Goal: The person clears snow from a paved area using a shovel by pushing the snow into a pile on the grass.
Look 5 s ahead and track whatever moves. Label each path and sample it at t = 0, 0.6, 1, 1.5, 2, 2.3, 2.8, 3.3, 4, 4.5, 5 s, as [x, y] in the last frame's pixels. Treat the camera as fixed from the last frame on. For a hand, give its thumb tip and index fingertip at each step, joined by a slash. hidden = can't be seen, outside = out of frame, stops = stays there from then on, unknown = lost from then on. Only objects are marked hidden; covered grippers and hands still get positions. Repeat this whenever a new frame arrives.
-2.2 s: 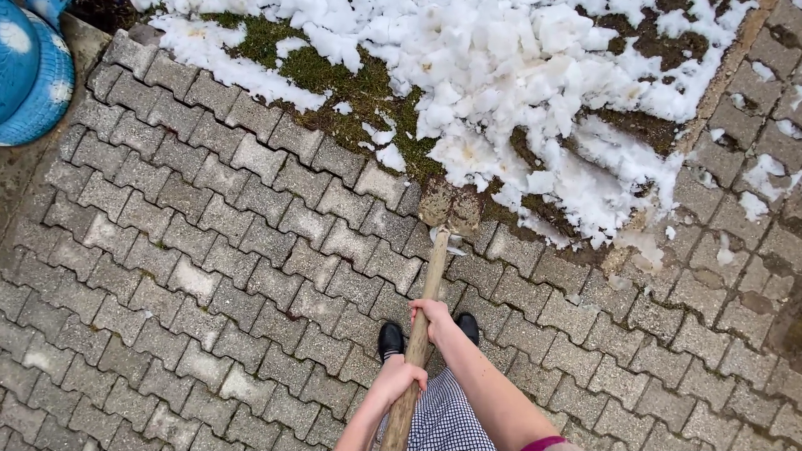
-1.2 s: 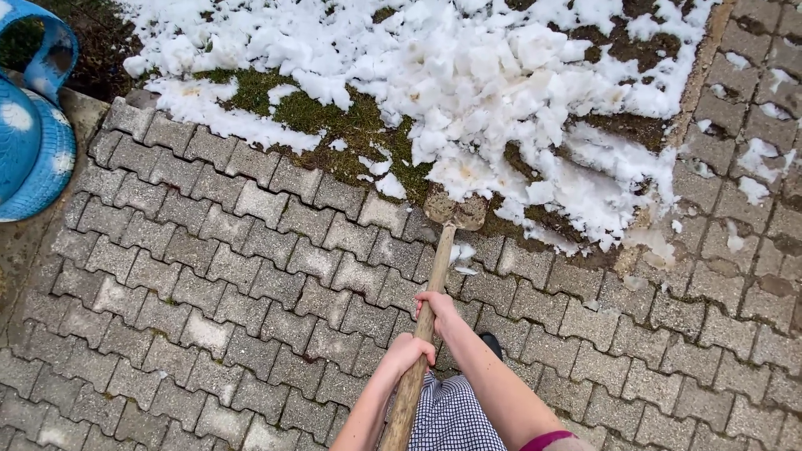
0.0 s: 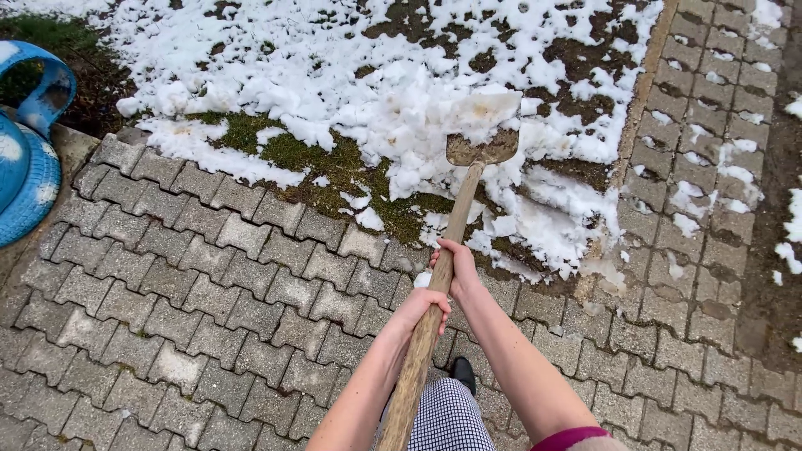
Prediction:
wooden-handled metal shovel: [446, 257] [508, 167] [518, 196] [520, 298] [514, 364] [525, 356] [543, 327] [555, 319] [566, 304] [568, 291] [576, 286]
left hand: [450, 308]/[447, 312] [497, 218]/[510, 216] [525, 252]/[523, 261] [528, 370]/[518, 360] [513, 447]/[505, 437] [524, 428]/[518, 418] [549, 387]/[542, 379] [564, 381]/[558, 375] [576, 360]/[571, 356] [581, 346]/[575, 340] [595, 351]/[586, 344]
right hand: [435, 241]/[441, 246] [498, 168]/[507, 169] [510, 200]/[508, 207] [494, 314]/[503, 315] [482, 374]/[494, 378] [493, 361]/[503, 366] [514, 333]/[523, 335] [523, 328]/[531, 330] [534, 314]/[541, 314] [537, 304]/[545, 304] [547, 301]/[554, 300]

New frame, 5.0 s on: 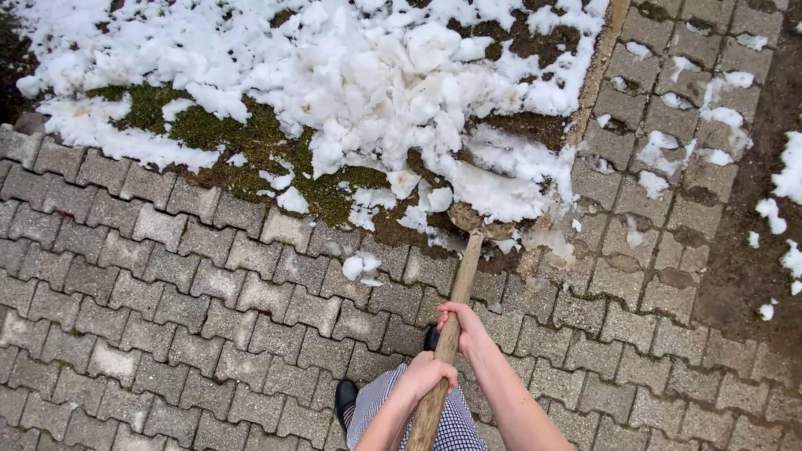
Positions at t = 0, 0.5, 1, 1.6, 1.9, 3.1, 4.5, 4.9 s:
wooden-handled metal shovel: [460, 298] [413, 255] [295, 216] [280, 297] [310, 352] outside outside outside
left hand: [454, 385]/[447, 376] [406, 345]/[401, 336] [288, 293]/[294, 292] [247, 431]/[246, 443] outside outside outside outside
right hand: [437, 309]/[446, 308] [395, 263]/[406, 260] [278, 239]/[295, 229] [277, 326]/[294, 317] [287, 377]/[305, 375] outside outside outside

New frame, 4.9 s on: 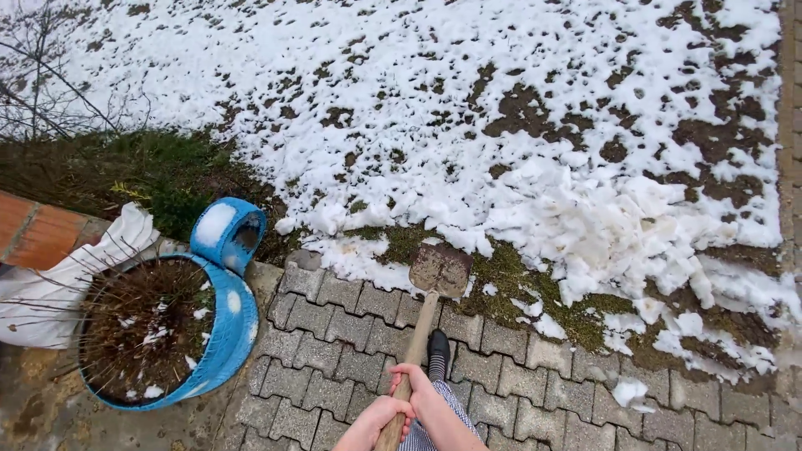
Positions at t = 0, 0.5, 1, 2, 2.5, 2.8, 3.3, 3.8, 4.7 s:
wooden-handled metal shovel: [420, 336] [435, 291] [427, 280] [425, 259] [431, 251] [435, 245] [437, 235] [487, 206] [560, 194]
left hand: [411, 417]/[409, 418] [428, 344]/[428, 345] [419, 317]/[416, 318] [414, 289]/[413, 290] [424, 282]/[421, 282] [427, 272]/[427, 271] [428, 259]/[428, 257] [476, 238]/[473, 240] [543, 220]/[534, 217]
right hand: [388, 371]/[399, 372] [410, 320]/[421, 322] [405, 298]/[415, 299] [403, 272]/[414, 273] [411, 267]/[420, 268] [415, 258]/[423, 258] [419, 245]/[428, 248] [478, 210]/[483, 218] [557, 194]/[554, 196]

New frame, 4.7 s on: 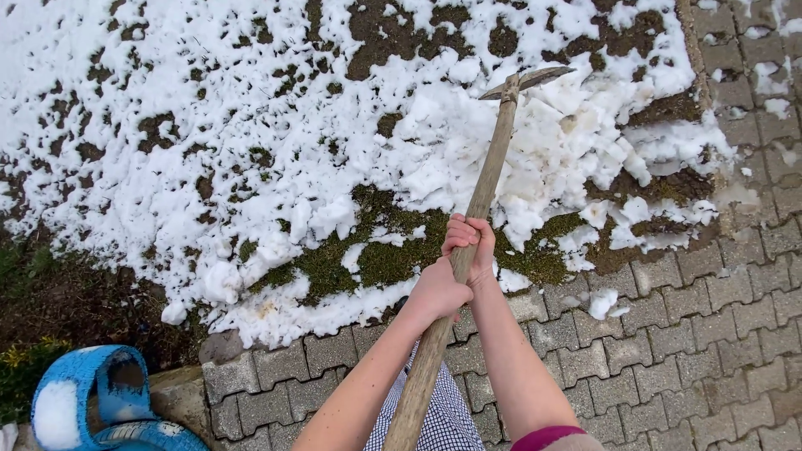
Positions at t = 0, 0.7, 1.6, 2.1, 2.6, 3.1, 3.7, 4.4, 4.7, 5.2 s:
wooden-handled metal shovel: [474, 225] [320, 333] [301, 387] [301, 355] [299, 340] [300, 326] [395, 265] [461, 207] [389, 227] [273, 379]
left hand: [469, 295]/[454, 276] [326, 425]/[333, 413] outside [305, 415]/[314, 402] [309, 394]/[316, 383] [307, 394]/[309, 389] [395, 348]/[387, 349] [456, 308]/[456, 302] [404, 321]/[403, 319] [308, 428]/[305, 433]
right hand: [468, 219]/[465, 220] [303, 351]/[312, 348] [295, 423]/[308, 412] [297, 365]/[302, 363] [292, 352]/[298, 346] [290, 331]/[300, 328] [385, 259]/[397, 259] [448, 216]/[456, 219] [374, 244]/[384, 243] [278, 399]/[283, 394]

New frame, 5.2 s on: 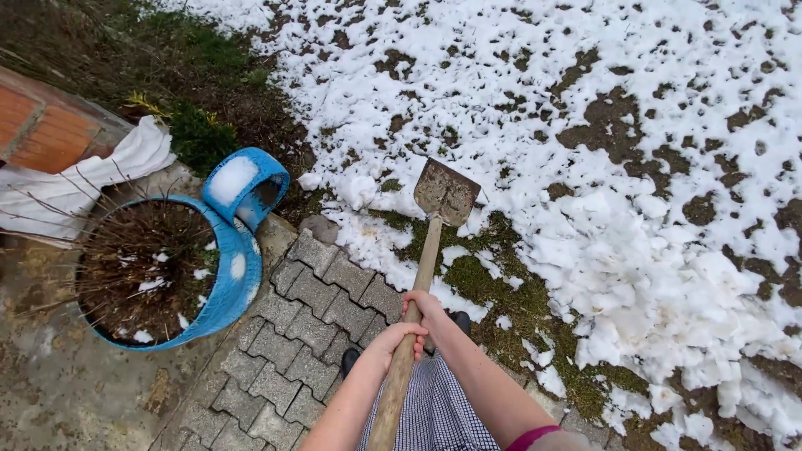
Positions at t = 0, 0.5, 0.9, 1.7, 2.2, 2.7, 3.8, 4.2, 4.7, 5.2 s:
wooden-handled metal shovel: [421, 286] [312, 327] [302, 307] [323, 260] [325, 254] [340, 258] [584, 338] [645, 354] [628, 349] [535, 312]
left hand: [428, 333]/[423, 334] [310, 381]/[304, 383] [298, 350]/[293, 351] [325, 285]/[323, 289] [329, 279]/[327, 280] [340, 294]/[339, 296] [562, 379]/[555, 376] [631, 400]/[614, 370] [627, 396]/[602, 370] [522, 363]/[518, 358]
right hand: [403, 299]/[409, 300] [299, 356]/[301, 353] [290, 330]/[290, 328] [315, 277]/[313, 278] [317, 265]/[320, 266] [329, 269]/[332, 269] [567, 323]/[570, 331] [635, 349]/[632, 344] [614, 340]/[612, 339] [514, 308]/[516, 315]

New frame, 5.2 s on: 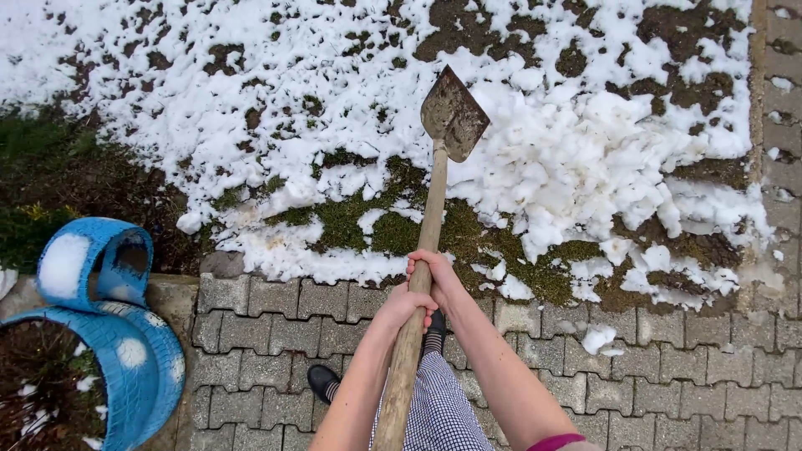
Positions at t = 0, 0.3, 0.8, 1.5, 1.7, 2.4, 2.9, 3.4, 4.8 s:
wooden-handled metal shovel: [427, 246] [346, 287] [251, 355] [246, 317] [247, 306] [244, 292] [246, 290] [247, 300] [514, 205]
left hand: [435, 306]/[431, 302] [361, 346]/[358, 343] [265, 412]/[259, 416] [264, 359]/[258, 362] [263, 346]/[257, 350] [262, 329]/[255, 334] [261, 329]/[254, 334] [256, 348]/[251, 351] [499, 289]/[494, 280]
right hand: [408, 253]/[413, 259] [329, 307]/[336, 308] [238, 388]/[246, 379] [238, 344]/[243, 340] [241, 332]/[245, 327] [237, 317]/[240, 313] [241, 311]/[243, 308] [242, 319]/[249, 312] [477, 205]/[484, 218]

